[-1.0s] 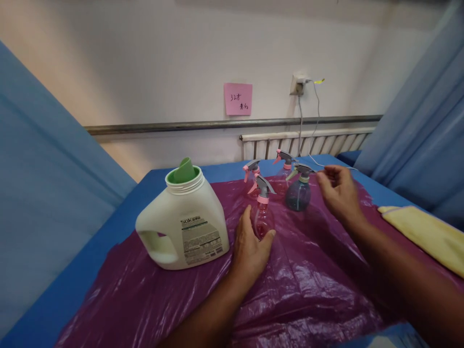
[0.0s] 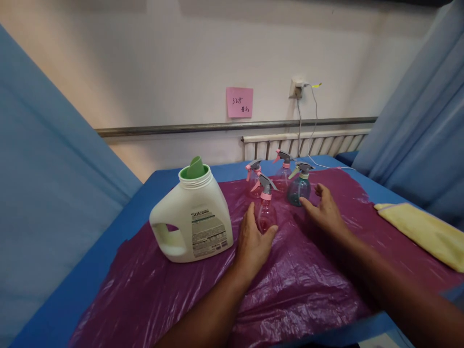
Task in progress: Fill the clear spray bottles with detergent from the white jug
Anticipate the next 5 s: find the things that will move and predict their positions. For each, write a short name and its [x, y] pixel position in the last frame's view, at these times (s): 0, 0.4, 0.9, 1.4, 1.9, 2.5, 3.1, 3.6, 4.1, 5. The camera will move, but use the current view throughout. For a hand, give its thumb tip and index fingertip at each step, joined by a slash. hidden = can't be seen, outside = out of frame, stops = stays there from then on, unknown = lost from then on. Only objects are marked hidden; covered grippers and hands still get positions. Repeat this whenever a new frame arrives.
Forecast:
white detergent jug: [196, 220] [196, 220] [196, 220] [196, 220] [196, 220] [196, 220] [196, 220] [196, 220] [213, 222] [275, 230]
clear pink spray bottle: [267, 216] [269, 215] [272, 217] [270, 217] [270, 217] [268, 216] [258, 212] [253, 212] [243, 213] [246, 218]
grey and pink spray head: [266, 185] [272, 185] [273, 184] [268, 184] [268, 184] [266, 186] [252, 182] [251, 183] [234, 184] [238, 185]
left hand: [274, 227]/[253, 203] [274, 227]/[252, 205] [278, 229]/[252, 206] [277, 231]/[249, 206] [176, 223]/[153, 193] [276, 231]/[254, 199] [267, 229]/[246, 205] [166, 218]/[142, 188] unknown
right hand: [299, 199]/[312, 185] [279, 223]/[280, 205] unknown

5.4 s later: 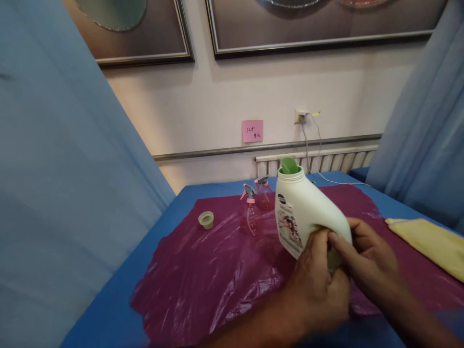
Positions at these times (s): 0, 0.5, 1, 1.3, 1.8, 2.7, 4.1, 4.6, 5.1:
white detergent jug: [308, 215] [348, 212] [362, 208] [358, 210] [354, 209] stops
clear pink spray bottle: [253, 219] [253, 218] [253, 211] [265, 210] [264, 215] [270, 222] stops
grey and pink spray head: [249, 192] [250, 191] [250, 189] [261, 189] [266, 193] [263, 194] [218, 205] [222, 242] [219, 242]
left hand: [348, 274]/[343, 237] [251, 213]/[239, 199] [258, 214]/[250, 203] [270, 216]/[263, 202] [269, 220]/[262, 204] [264, 207]/[257, 201] [218, 211]/[220, 204] [212, 242]/[225, 240] [209, 240]/[220, 237]
right hand: [327, 232]/[329, 225] [374, 221]/[379, 217] [392, 216]/[395, 217] [388, 218]/[390, 220] unknown

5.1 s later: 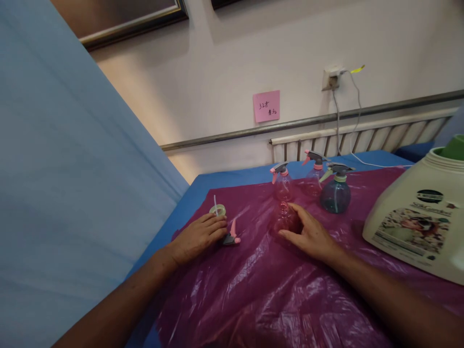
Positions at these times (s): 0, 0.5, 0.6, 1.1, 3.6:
white detergent jug: [426, 217] [426, 217] [426, 217] [426, 217] [412, 214]
clear pink spray bottle: [286, 220] [286, 219] [286, 219] [283, 209] hidden
left hand: [220, 235]/[231, 233] [227, 239]/[241, 231] [237, 242]/[250, 234] [293, 226]/[274, 198] unknown
right hand: [282, 230]/[285, 205] [281, 230]/[287, 201] [281, 229]/[287, 201] [305, 204]/[300, 189] [444, 216]/[460, 223]

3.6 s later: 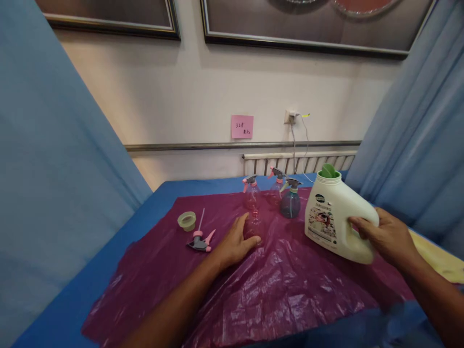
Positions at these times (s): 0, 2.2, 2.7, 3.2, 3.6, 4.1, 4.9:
white detergent jug: [337, 218] hidden [349, 228] [352, 227] stops

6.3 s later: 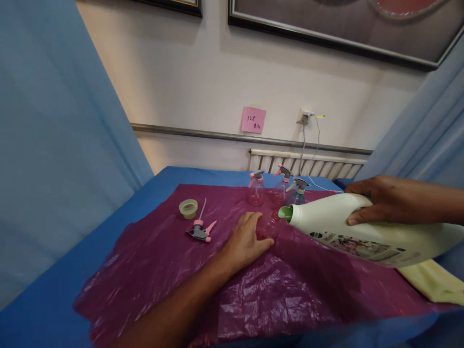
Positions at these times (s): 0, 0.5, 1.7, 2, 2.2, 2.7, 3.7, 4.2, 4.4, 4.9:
white detergent jug: [361, 231] [360, 231] [362, 233] [362, 233] [362, 232] [340, 228] [332, 232] [338, 236] [339, 230] [348, 226]
clear pink spray bottle: [268, 227] [267, 228] [268, 229] [268, 230] [269, 229] [263, 222] [252, 219] [255, 223] [259, 222] [265, 222]
left hand: [270, 242]/[265, 216] [270, 242]/[265, 216] [270, 244]/[264, 217] [270, 244]/[264, 218] [272, 244]/[264, 217] [266, 235]/[259, 212] [257, 232]/[247, 210] [260, 238]/[249, 209] [265, 236]/[256, 211] unknown
right hand: [353, 222]/[350, 215] [351, 222]/[349, 215] [346, 221]/[353, 214] [345, 220]/[352, 215] [346, 220]/[352, 215] [343, 222]/[345, 216] [347, 232]/[351, 228] [352, 232]/[356, 231] [353, 226]/[357, 225] [350, 218]/[352, 212]

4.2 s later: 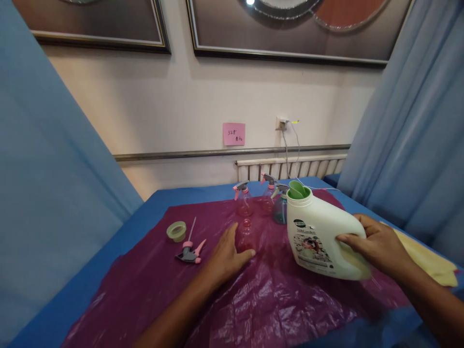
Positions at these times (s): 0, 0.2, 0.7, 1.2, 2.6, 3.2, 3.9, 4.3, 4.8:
white detergent jug: [323, 239] [323, 232] [327, 228] [330, 228] [335, 229] [339, 232] [341, 232] [343, 233] [345, 233]
clear pink spray bottle: [246, 237] [249, 235] [254, 235] [258, 235] [260, 241] stops
right hand: [335, 233]/[340, 230] [333, 227]/[340, 224] [327, 220]/[331, 213] [326, 220]/[331, 213] [328, 222]/[329, 212] [330, 224]/[331, 214] [331, 224]/[333, 215] [334, 225]/[336, 215] [336, 224]/[337, 215]

